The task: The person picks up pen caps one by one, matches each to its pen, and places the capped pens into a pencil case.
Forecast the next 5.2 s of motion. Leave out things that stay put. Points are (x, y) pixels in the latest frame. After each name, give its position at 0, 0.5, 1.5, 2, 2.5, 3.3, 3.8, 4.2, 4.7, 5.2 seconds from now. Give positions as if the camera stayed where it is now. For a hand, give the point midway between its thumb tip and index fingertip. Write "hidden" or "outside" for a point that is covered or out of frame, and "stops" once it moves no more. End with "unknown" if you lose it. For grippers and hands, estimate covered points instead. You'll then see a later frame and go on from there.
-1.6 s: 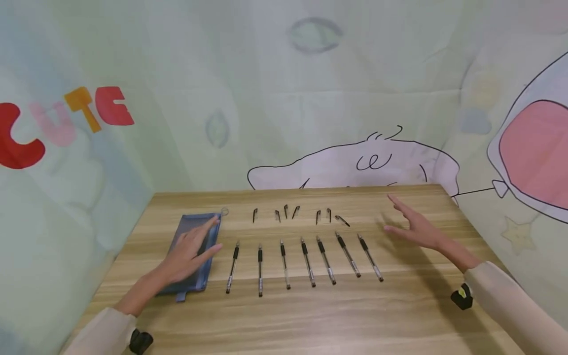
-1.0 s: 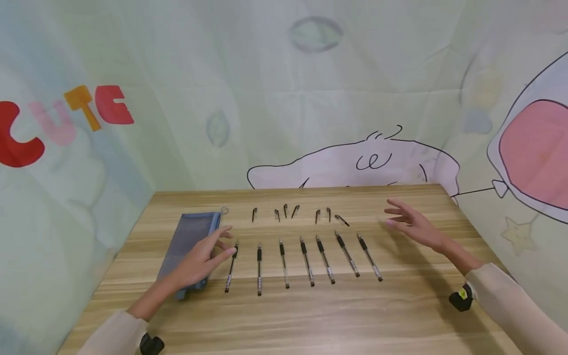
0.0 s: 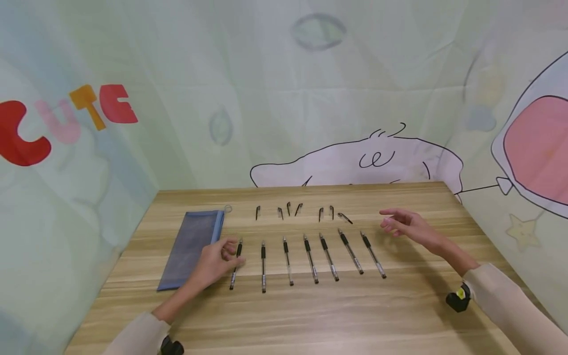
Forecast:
clear gel pen with black grip: (236, 264) (237, 263) (242, 258) (243, 259) (244, 266) (242, 270) (243, 269) (244, 267) (251, 263) (258, 263)
clear pen cap with black clip: (257, 212) (257, 212) (257, 212) (257, 212) (257, 212) (257, 212) (258, 215) (260, 216) (265, 210) (273, 213)
left hand: (232, 249) (231, 250) (234, 244) (235, 248) (237, 254) (235, 256) (237, 256) (237, 255) (243, 251) (249, 251)
right hand: (372, 216) (368, 217) (318, 202) (282, 198) (254, 201) (249, 213) (251, 215) (250, 212) (254, 208) (262, 210)

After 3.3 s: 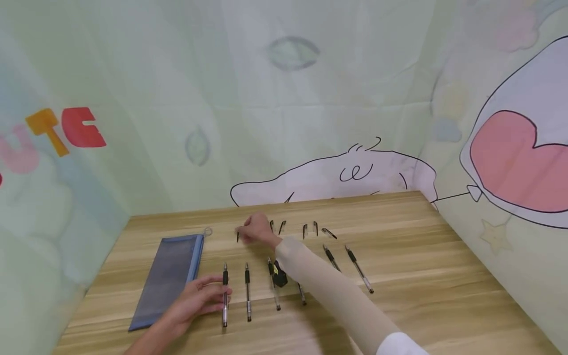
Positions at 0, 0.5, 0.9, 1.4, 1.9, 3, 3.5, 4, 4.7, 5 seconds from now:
clear gel pen with black grip: (225, 296) (226, 295) (227, 293) (234, 287) (242, 287) (249, 283) (248, 282) (249, 281) (243, 262) (241, 256)
clear pen cap with black clip: (238, 235) (240, 235) (243, 237) (247, 230) (256, 233) (252, 238) (249, 247) (249, 249) (241, 233) (240, 226)
left hand: (218, 281) (219, 281) (219, 279) (226, 275) (233, 274) (241, 272) (239, 270) (241, 269) (239, 252) (235, 247)
right hand: (231, 233) (233, 234) (232, 231) (236, 227) (244, 230) (242, 235) (239, 244) (237, 246) (229, 234) (229, 227)

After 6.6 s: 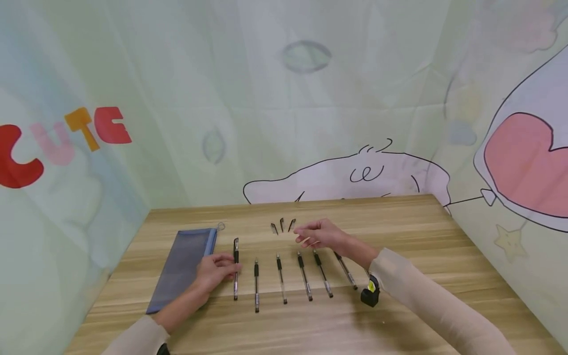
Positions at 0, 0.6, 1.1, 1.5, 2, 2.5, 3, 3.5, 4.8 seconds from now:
left hand: (229, 262) (232, 262) (228, 265) (227, 262) (246, 270) (251, 270) (249, 271) (246, 264) (247, 261)
right hand: (287, 231) (291, 233) (294, 232) (297, 231) (297, 232) (294, 236) (293, 233) (291, 228) (266, 225)

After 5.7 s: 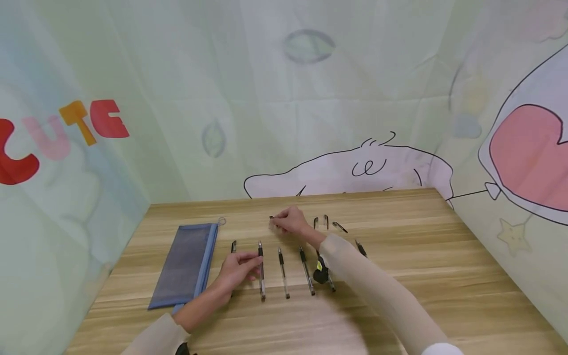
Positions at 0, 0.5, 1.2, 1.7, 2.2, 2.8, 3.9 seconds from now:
clear pen cap with black clip: (273, 222) (275, 223) (274, 222) (273, 227) (272, 229) (269, 236) (270, 237)
right hand: (262, 221) (263, 222) (263, 222) (262, 227) (261, 230) (259, 237) (261, 240)

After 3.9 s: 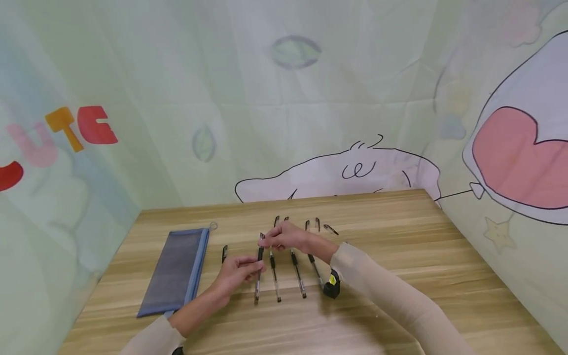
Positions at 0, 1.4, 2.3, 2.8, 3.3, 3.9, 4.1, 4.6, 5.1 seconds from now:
clear gel pen with black grip: (259, 269) (246, 267) (248, 269) (246, 273) stops
clear pen cap with black clip: (261, 241) (249, 241) (249, 245) (246, 250) stops
left hand: (252, 260) (241, 258) (240, 260) (237, 264) (234, 266) (248, 257) (256, 262) (264, 267) (271, 269)
right hand: (252, 244) (263, 241) (277, 240) (278, 238) (279, 239) (285, 233) (287, 232) stops

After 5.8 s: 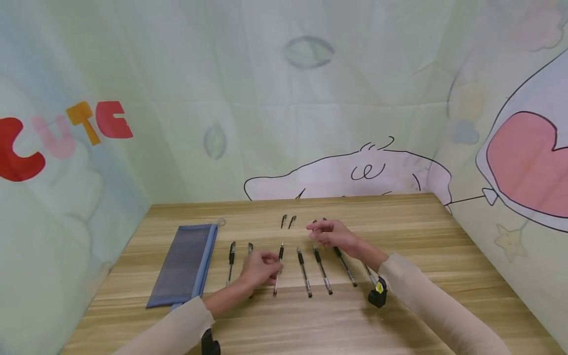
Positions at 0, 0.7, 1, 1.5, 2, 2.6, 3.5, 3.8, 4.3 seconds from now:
right hand: (299, 231) (291, 224) (279, 217) (276, 217) (274, 221) (272, 219) (274, 217) (274, 223) (274, 229)

